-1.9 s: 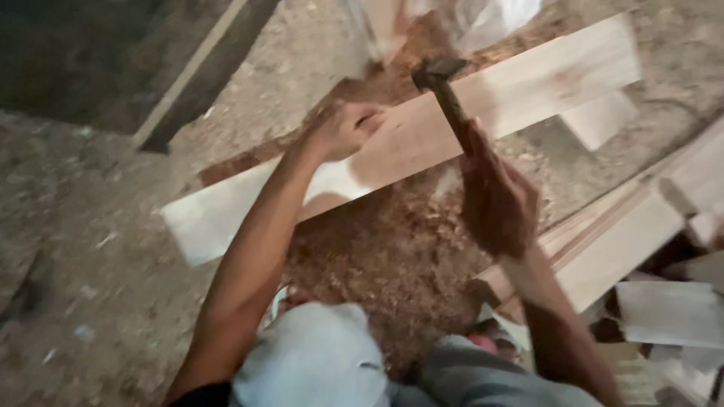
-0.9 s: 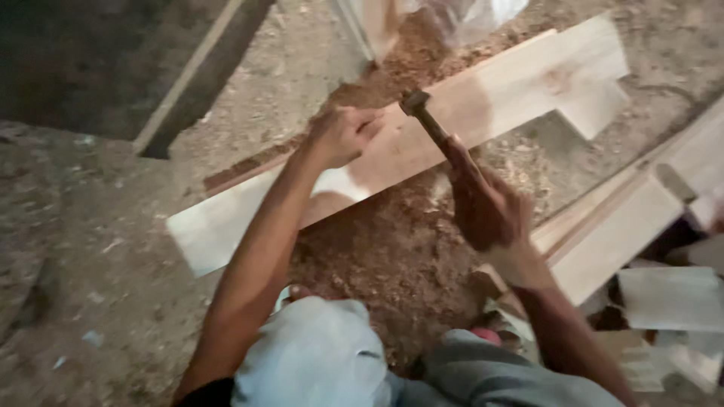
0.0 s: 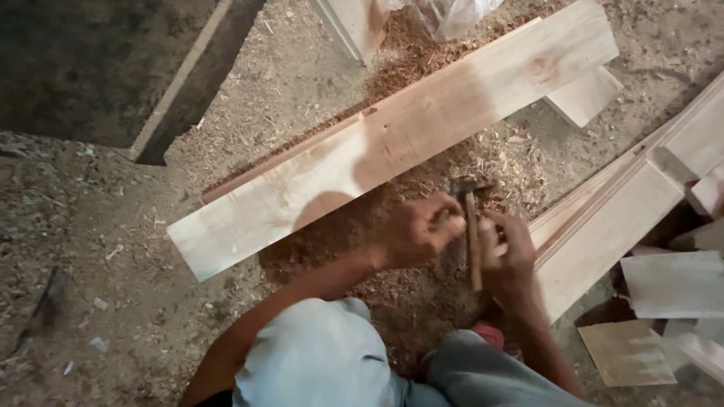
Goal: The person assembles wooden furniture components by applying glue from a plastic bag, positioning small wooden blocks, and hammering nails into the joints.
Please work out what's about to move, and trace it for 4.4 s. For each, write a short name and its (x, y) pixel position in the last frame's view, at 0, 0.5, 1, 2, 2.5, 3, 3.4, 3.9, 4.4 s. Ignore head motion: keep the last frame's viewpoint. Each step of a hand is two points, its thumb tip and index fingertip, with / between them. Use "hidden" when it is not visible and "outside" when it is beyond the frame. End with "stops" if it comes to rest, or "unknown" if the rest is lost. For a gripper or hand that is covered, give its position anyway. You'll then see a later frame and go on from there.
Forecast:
wooden plank with attached block: (402, 133) (407, 137) (393, 87) (127, 337) (220, 256) (328, 164) (328, 154) stops
wooden plank with brown streaks: (368, 113) (368, 113) (368, 113) (474, 53) (495, 4) outside (535, 104) (513, 124) (598, 119)
left hand: (446, 213)/(444, 209) (433, 185)/(425, 118) (369, 185)/(335, 71) (100, 406)/(12, 358) (174, 281)/(177, 236) (304, 171)/(313, 156) (390, 310)/(397, 304) (374, 225)/(387, 201) (392, 232)/(400, 175)
right hand: (478, 228)/(478, 217) (460, 212)/(444, 224) (456, 187)/(445, 194) (484, 37)/(466, 51) unknown

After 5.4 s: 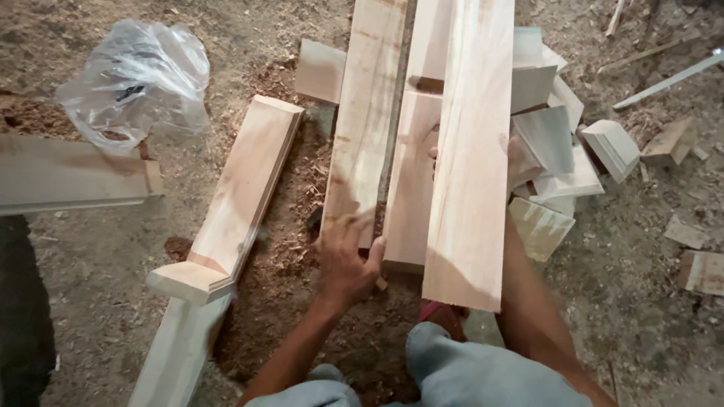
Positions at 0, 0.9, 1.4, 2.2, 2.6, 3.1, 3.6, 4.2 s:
wooden plank with brown streaks: (371, 90) (352, 74) (352, 74) hidden hidden hidden hidden hidden
plain pale wooden plank: (477, 107) (383, 86) (381, 89) (356, 109) stops
wooden plank with reddish knot: (421, 113) (433, 102) (433, 100) (299, 87) (211, 147) (67, 212) (164, 213) (172, 247)
left hand: (384, 243)/(369, 219) (380, 228)/(331, 170) (350, 211)/(325, 196) (293, 112)/(311, 90) (254, 159)/(257, 141) (157, 229)/(179, 240) outside (126, 231)/(146, 242)
right hand: (490, 133)/(444, 125) (393, 165)/(457, 142) (413, 157)/(420, 158) (442, 170)/(441, 176) (412, 156)/(416, 143) (340, 158)/(342, 135) (296, 246)/(295, 221) (357, 266)/(330, 253)

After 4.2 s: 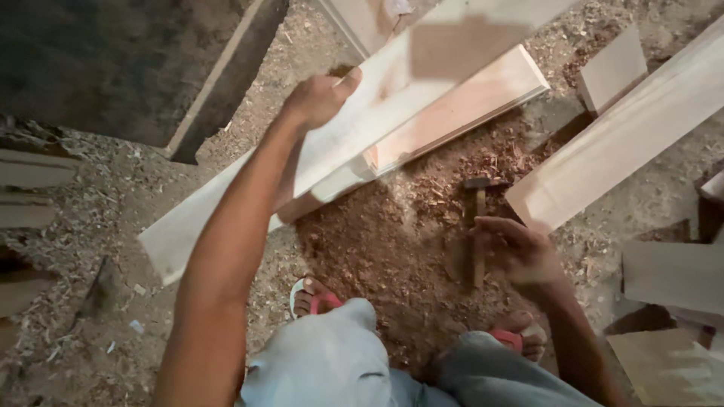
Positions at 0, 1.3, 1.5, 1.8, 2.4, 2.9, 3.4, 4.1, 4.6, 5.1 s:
hammer with wooden handle: (480, 226) (480, 226) (480, 226) (480, 226) (480, 226) (480, 226) (480, 226) (483, 185) (430, 142) (442, 133)
wooden plank with reddish knot: (368, 113) (384, 126) (384, 115) (380, 110) (408, 110) (407, 104) (407, 104) (409, 101) stops
small metal nail: hidden hidden hidden hidden (454, 172) (427, 165) (386, 146) (403, 123) stops
left hand: (357, 74)/(350, 95) (365, 184)/(349, 100) (366, 167)/(351, 86) (370, 168)/(350, 82) (409, 160)/(396, 72) (422, 179)/(425, 164) (393, 149)/(394, 149) (407, 124)/(403, 117) stops
right hand: (488, 253)/(477, 223) (467, 210)/(449, 189) (471, 221)/(456, 178) (465, 199)/(455, 184) (461, 184)/(456, 168) (437, 174)/(435, 162) (455, 197)/(465, 200) (479, 205)/(485, 188) (450, 176)/(446, 142) (451, 160)/(455, 126)

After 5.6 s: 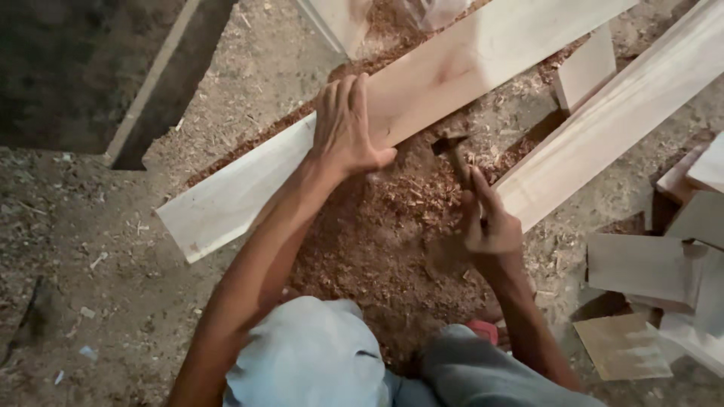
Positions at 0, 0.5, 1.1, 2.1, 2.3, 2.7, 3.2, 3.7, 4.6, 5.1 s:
hammer with wooden handle: (460, 170) (487, 172) (496, 172) (495, 172) (485, 168) (434, 147) (416, 130) (431, 119) (441, 128) (417, 131)
right hand: (467, 199)/(477, 172) (484, 206)/(499, 178) (493, 210)/(506, 179) (492, 211)/(502, 178) (480, 206)/(489, 171) (436, 181)/(443, 141) (440, 167)/(435, 129) (460, 166)/(452, 133) (458, 171)/(459, 146) (457, 169)/(447, 133)

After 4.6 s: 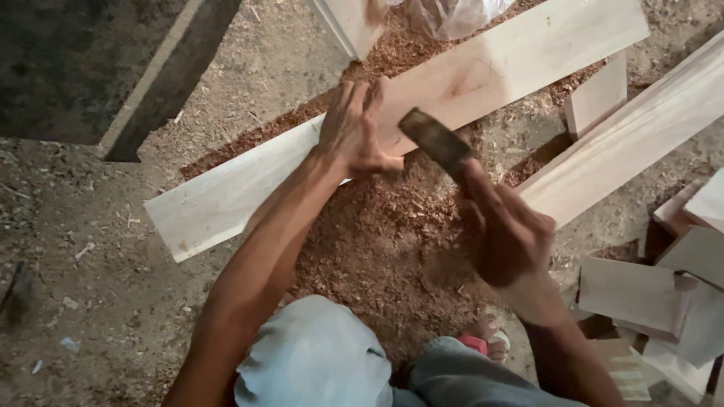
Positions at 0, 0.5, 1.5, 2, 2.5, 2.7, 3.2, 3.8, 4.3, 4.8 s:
hammer with wooden handle: (455, 161) (429, 157) (460, 168) (429, 145) (425, 158) (457, 165) (454, 160) (446, 189) (435, 173) (420, 199)
wooden plank with attached block: (402, 154) (402, 154) (402, 154) (402, 154) (402, 154) (402, 154) (402, 154) (370, 130) (376, 132) (362, 172)
wooden plank with reddish knot: (407, 107) (409, 110) (413, 107) (409, 105) (407, 108) (405, 111) (401, 105) (370, 60) (374, 69) (387, 117)
left hand: (401, 168)/(378, 73) (401, 166)/(378, 79) (400, 165)/(379, 76) (398, 163)/(379, 75) (382, 160)/(378, 79) (387, 161)/(379, 77) (380, 161)/(383, 65) (350, 113)/(353, 26) (368, 62)/(360, 29) (385, 86)/(362, 93)
right hand: (463, 194)/(468, 172) (461, 190)/(455, 154) (467, 181)/(471, 152) (456, 183)/(445, 145) (451, 195)/(440, 157) (461, 182)/(461, 146) (459, 195)/(466, 162) (438, 218)/(438, 208) (417, 192)/(432, 177) (403, 207)/(388, 215)

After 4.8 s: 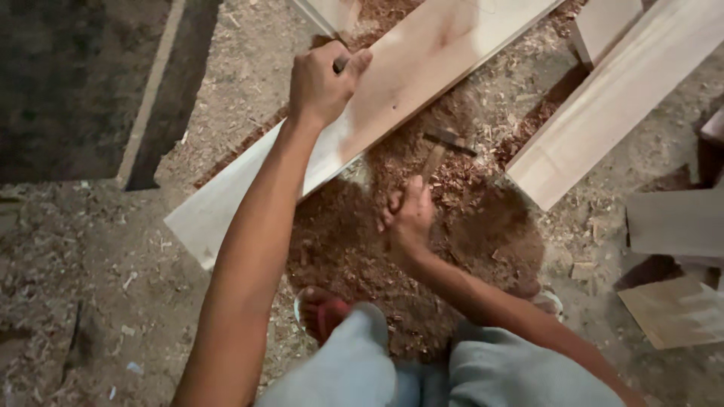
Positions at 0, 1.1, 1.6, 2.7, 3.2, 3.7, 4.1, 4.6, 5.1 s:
hammer with wooden handle: (432, 165) (440, 252) (472, 241) (472, 233) (472, 233) (472, 233) (472, 233) (472, 233) (457, 242)
wooden plank with attached block: (368, 150) (387, 118) (393, 125) (394, 119) (382, 101) hidden hidden hidden hidden
wooden plank with reddish knot: (382, 88) (447, 149) (454, 157) (460, 147) (444, 120) (408, 69) (400, 71) (400, 71) (390, 78)
small metal nail: hidden hidden hidden hidden hidden hidden (389, 33) (354, 73) (361, 60)
left hand: (373, 55)/(352, 70) (423, 174)/(400, 135) (428, 191)/(412, 159) (422, 186)/(406, 169) (404, 147)/(388, 121) (368, 63)/(362, 64) (372, 55)/(357, 35) (357, 79)/(357, 70) (361, 62)/(358, 62)
right hand: (417, 178)/(404, 189) (453, 273)/(451, 259) (532, 262)/(512, 236) unknown

